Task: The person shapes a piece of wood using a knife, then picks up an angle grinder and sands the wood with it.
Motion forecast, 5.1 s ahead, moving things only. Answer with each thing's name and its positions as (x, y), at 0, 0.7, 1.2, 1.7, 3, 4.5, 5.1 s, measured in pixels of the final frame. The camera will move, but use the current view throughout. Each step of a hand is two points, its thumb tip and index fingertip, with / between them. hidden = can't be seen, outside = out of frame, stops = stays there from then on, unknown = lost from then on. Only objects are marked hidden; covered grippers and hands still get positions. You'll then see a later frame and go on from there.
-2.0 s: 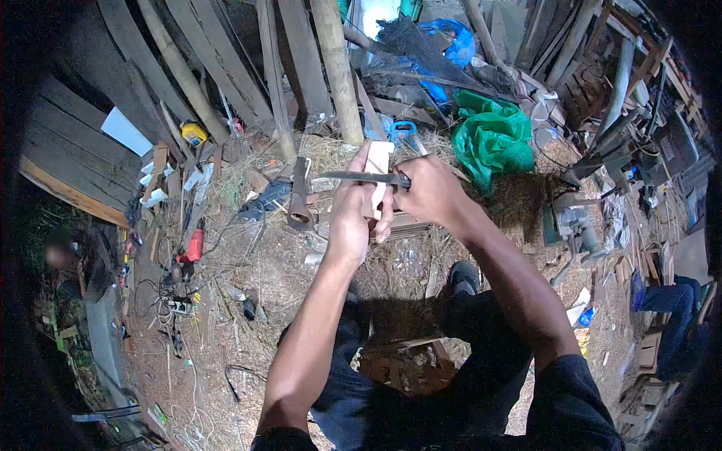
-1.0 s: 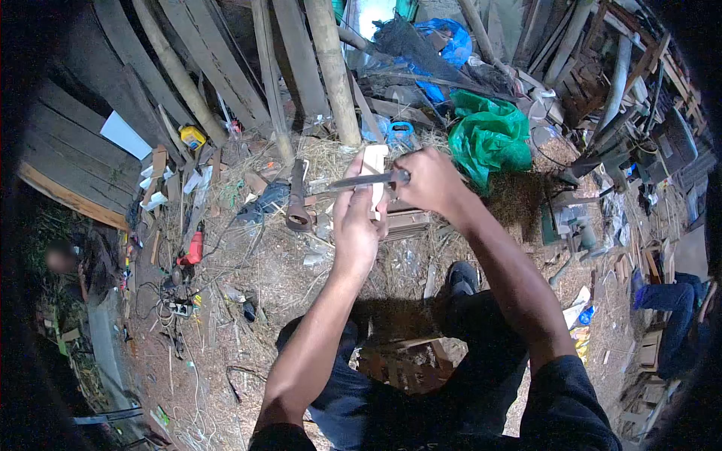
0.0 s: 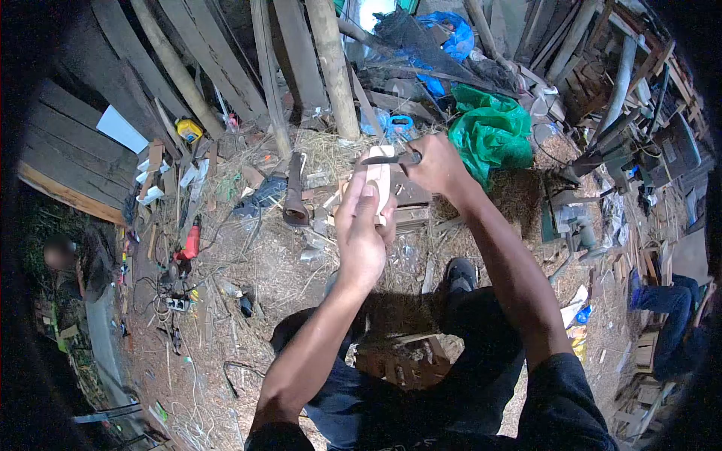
small pale wood piece: (378, 180) (363, 181) (335, 149) (371, 189) (371, 177) (372, 187) (326, 181)
dark-handled knife: (391, 159) (380, 156) (421, 131) (419, 127) (369, 179) (376, 186) (446, 116)
left hand: (369, 184)/(370, 159) (350, 176)/(366, 164) (340, 152)/(338, 143) (316, 151)/(372, 167) (355, 153)/(370, 145) (360, 164)/(372, 159) (324, 167)/(334, 171)
right hand: (409, 161)/(414, 161) (400, 165)/(410, 166) (396, 142)/(401, 154) (388, 157)/(385, 158) (393, 167)/(398, 164) (396, 176)/(401, 172) (433, 135)/(441, 143)

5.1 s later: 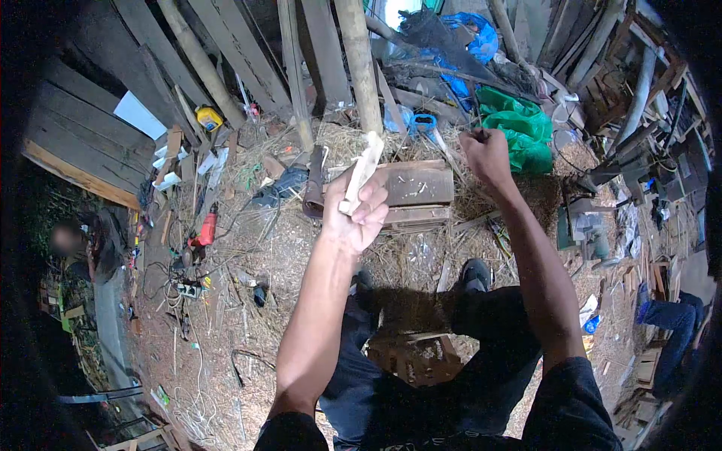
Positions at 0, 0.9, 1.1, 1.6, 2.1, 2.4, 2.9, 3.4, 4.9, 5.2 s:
small pale wood piece: (361, 174) (363, 179) (364, 181) (370, 186) (406, 185) (406, 183) (405, 176) (401, 174) (401, 176) (412, 187)
dark-handled knife: (475, 117) (468, 128) (463, 137) (443, 150) (396, 182) (407, 164) (395, 185) (386, 182) (388, 181) (404, 161)
left hand: (359, 160)/(370, 164) (356, 175)/(387, 134) (357, 173)/(388, 136) (362, 158)/(386, 139) (391, 157)/(401, 147) (390, 159)/(395, 150) (389, 155)/(397, 152) (383, 150)/(394, 146) (393, 160)/(401, 146) (398, 165)/(408, 157)
right hand: (462, 135)/(469, 144) (450, 143)/(459, 154) (446, 147)/(455, 157) (440, 158)/(448, 161) (420, 172)/(424, 167) (428, 167)/(435, 163) (421, 175)/(425, 170) (417, 178)/(421, 175) (421, 180)/(424, 175) (431, 169)/(436, 165)

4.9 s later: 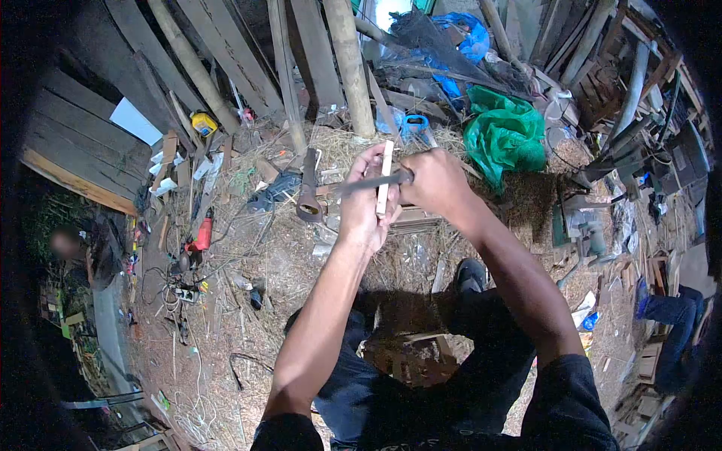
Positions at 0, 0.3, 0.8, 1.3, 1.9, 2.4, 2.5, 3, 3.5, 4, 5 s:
small pale wood piece: (385, 177) (397, 187) (390, 167) (396, 160) (397, 170) (403, 173) (404, 173) (399, 164) (399, 176) (364, 141) (346, 187)
dark-handled knife: (375, 183) (390, 162) (385, 169) (390, 164) (387, 177) (399, 171) (405, 160) (389, 167) (410, 163) (451, 115) (408, 185)
left hand: (377, 161)/(385, 147) (382, 166)/(393, 158) (376, 148)/(383, 136) (392, 154)/(381, 124) (400, 176)/(387, 135) (404, 177)/(403, 149) (408, 178)/(413, 160) (390, 160)/(394, 140) (386, 175)/(397, 177) (366, 142)/(365, 138) (349, 190)/(346, 188)
right hand: (407, 180)/(410, 175) (417, 169)/(423, 165) (409, 173)/(414, 169) (410, 170)/(420, 166) (410, 176)/(418, 170) (422, 167)/(426, 161) (425, 165)/(429, 159) (412, 166)/(418, 163) (424, 170)/(432, 161) (428, 133)/(433, 149) (405, 190)/(411, 186)

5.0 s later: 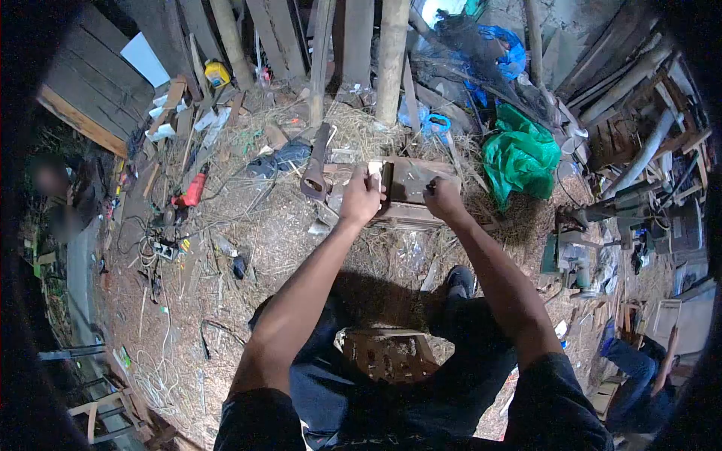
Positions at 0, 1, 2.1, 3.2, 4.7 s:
small pale wood piece: (375, 175) (292, 158) (201, 199) (147, 265) (173, 261)
left hand: (378, 179)/(374, 176) (293, 165)/(292, 159) (203, 202)/(206, 200) (149, 267)/(149, 267) (171, 261)/(174, 258)
right hand: (426, 190)/(432, 188) (368, 180)/(377, 168) (277, 148)/(286, 143) (178, 232)/(183, 213) (171, 225)/(176, 216)

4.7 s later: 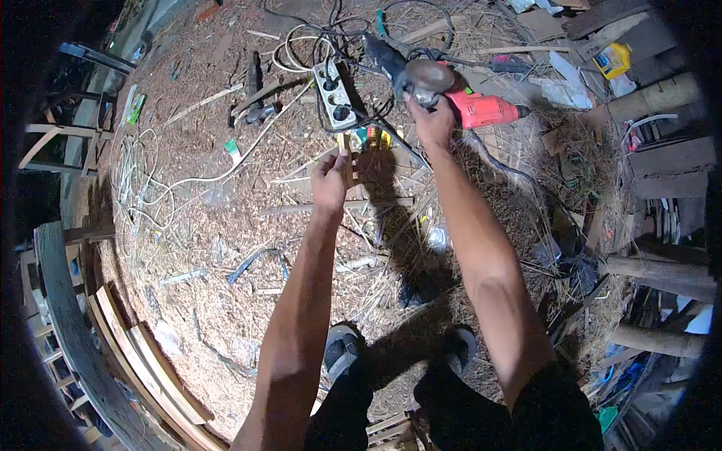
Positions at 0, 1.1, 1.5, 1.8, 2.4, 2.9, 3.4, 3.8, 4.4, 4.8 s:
small pale wood piece: (345, 158) (569, 444) hidden hidden hidden hidden hidden hidden hidden hidden
left hand: (343, 153)/(352, 153) (583, 446)/(621, 406) unknown

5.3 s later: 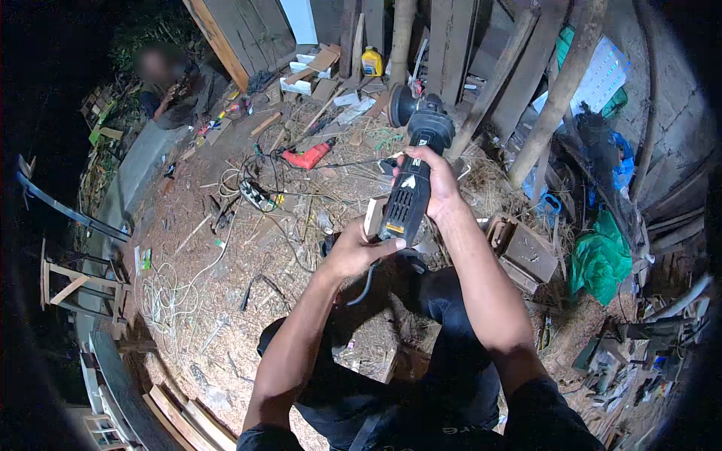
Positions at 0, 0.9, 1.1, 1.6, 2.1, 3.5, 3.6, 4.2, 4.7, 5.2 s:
small pale wood piece: (373, 216) (302, 163) (297, 163) stops
black angle grinder: (417, 169) (389, 165) (379, 174) (373, 183) (378, 182) (383, 179) (380, 181) (387, 179) (381, 182) (375, 187)
left hand: (403, 246)/(403, 228) (304, 173)/(306, 165) (299, 173)/(301, 167) (299, 175)/(302, 168) (296, 175)/(300, 168) (290, 177)/(297, 173) (291, 177)/(298, 173) (285, 178)/(291, 172) (288, 178)/(293, 175) (291, 177)/(298, 172)
right hand: (410, 149)/(406, 155) (377, 189)/(385, 171) (367, 200)/(376, 176) (361, 205)/(369, 176) (366, 205)/(375, 177) (368, 201)/(378, 176) (368, 205)/(375, 178) (371, 201)/(379, 178) (368, 205)/(378, 181) (363, 209)/(372, 181)

